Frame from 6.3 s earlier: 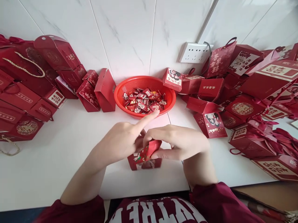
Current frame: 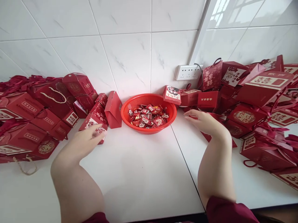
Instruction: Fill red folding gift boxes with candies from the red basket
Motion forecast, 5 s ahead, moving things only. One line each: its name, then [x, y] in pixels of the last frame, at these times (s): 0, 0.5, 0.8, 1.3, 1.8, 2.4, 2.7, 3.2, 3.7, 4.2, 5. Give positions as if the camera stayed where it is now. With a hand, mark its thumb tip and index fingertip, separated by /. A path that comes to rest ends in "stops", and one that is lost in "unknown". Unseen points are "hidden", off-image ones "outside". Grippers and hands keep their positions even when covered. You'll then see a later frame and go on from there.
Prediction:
red floral gift box with gold characters: [204, 116] [204, 116] [203, 115] [195, 113] [151, 122] [142, 154] [141, 152] [153, 147] [154, 146] [153, 149] [152, 148]
left hand: [107, 131]/[103, 127] [125, 137]/[122, 129] unknown
right hand: [188, 117]/[185, 116] [228, 121]/[229, 119] [217, 117]/[214, 111] [213, 109]/[208, 106] [171, 135]/[161, 133] [158, 145]/[156, 139] [153, 147]/[147, 146] [166, 128]/[163, 132] [162, 135]/[153, 133] [158, 139]/[159, 145] [160, 110]/[160, 115]

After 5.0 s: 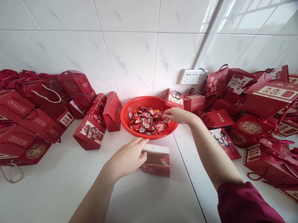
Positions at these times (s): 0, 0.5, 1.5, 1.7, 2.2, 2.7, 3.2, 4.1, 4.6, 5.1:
red floral gift box with gold characters: [156, 161] [157, 160] [157, 169] [157, 169] [157, 169] [157, 169] [157, 169] [157, 169] [157, 162] [157, 160]
pink candy packet with heart label: hidden [157, 122] [155, 128] [150, 128] [149, 131] [150, 141] [151, 140] [164, 119] hidden hidden
left hand: [145, 151]/[152, 142] [151, 153]/[152, 146] [146, 133]/[149, 133] [142, 132]/[146, 131] [139, 131]/[139, 140] [134, 138]/[138, 133] [132, 142]/[140, 132] [146, 144]/[146, 142] [151, 162]/[156, 158] [151, 161]/[157, 157]
right hand: [164, 117]/[163, 121] [160, 127]/[159, 123] [149, 137]/[135, 132] [160, 129]/[150, 136] [161, 130]/[153, 143] [167, 139]/[160, 138] [174, 135]/[161, 137] [171, 126]/[169, 117] [162, 126]/[160, 128] [158, 122]/[149, 115]

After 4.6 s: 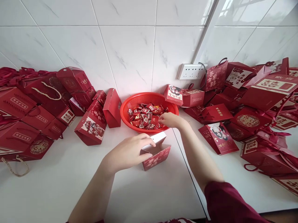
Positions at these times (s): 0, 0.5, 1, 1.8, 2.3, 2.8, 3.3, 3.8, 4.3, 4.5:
red candy packet with gold edges: hidden hidden hidden [150, 117] [155, 126] [152, 117] [147, 124] [147, 130] stops
left hand: [149, 153]/[155, 150] [149, 153]/[156, 149] [149, 153]/[156, 150] [147, 128]/[144, 124] [146, 127]/[146, 130] [153, 133]/[150, 140] [141, 127]/[146, 135] [139, 125]/[141, 133] [140, 122]/[140, 131] [141, 122]/[143, 129]
right hand: [161, 121]/[159, 123] [157, 117]/[148, 111] [147, 117]/[143, 117] [148, 119]/[145, 112] [160, 121]/[156, 128] [157, 123]/[153, 118] [158, 126]/[159, 127] [158, 128]/[163, 133] [157, 125]/[162, 133] [157, 124]/[161, 131]

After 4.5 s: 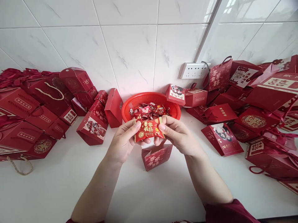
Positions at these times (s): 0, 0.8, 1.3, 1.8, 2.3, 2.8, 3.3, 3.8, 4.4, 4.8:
red candy packet with gold edges: [149, 129] [149, 131] [147, 135] [140, 120] [144, 126] [146, 126] [146, 126] [147, 127] [151, 129] [188, 126]
left hand: [143, 123]/[145, 129] [154, 136]/[153, 136] [139, 123]/[151, 120] [147, 128]/[136, 110] [146, 130]/[149, 124] [148, 130]/[151, 126] [148, 129]/[151, 127] [149, 133]/[150, 117] [150, 137]/[151, 118] [154, 147]/[156, 140]
right hand: [159, 125]/[163, 132] [153, 138]/[149, 124] [158, 126]/[157, 125] [152, 131]/[157, 132] [153, 127]/[158, 122] [148, 129]/[153, 133] [149, 127]/[154, 133] [148, 133]/[147, 125] [153, 133]/[154, 126] [181, 132]/[184, 121]

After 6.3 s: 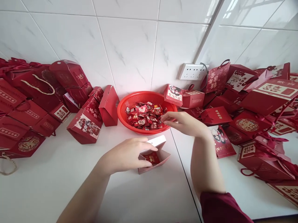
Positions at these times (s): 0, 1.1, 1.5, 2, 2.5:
red floral gift box with gold characters: [154, 156] [152, 155] [152, 160] stops
small red and black candy packet: hidden [157, 117] [171, 134] [159, 136] hidden
left hand: [148, 161]/[159, 157] [147, 159]/[159, 158] [156, 151]/[162, 141] [154, 140]/[157, 139] [144, 150]/[148, 146]
right hand: [163, 122]/[161, 124] [157, 122]/[151, 113] [170, 144]/[167, 130] [160, 147]/[155, 132] [164, 140]/[154, 138]

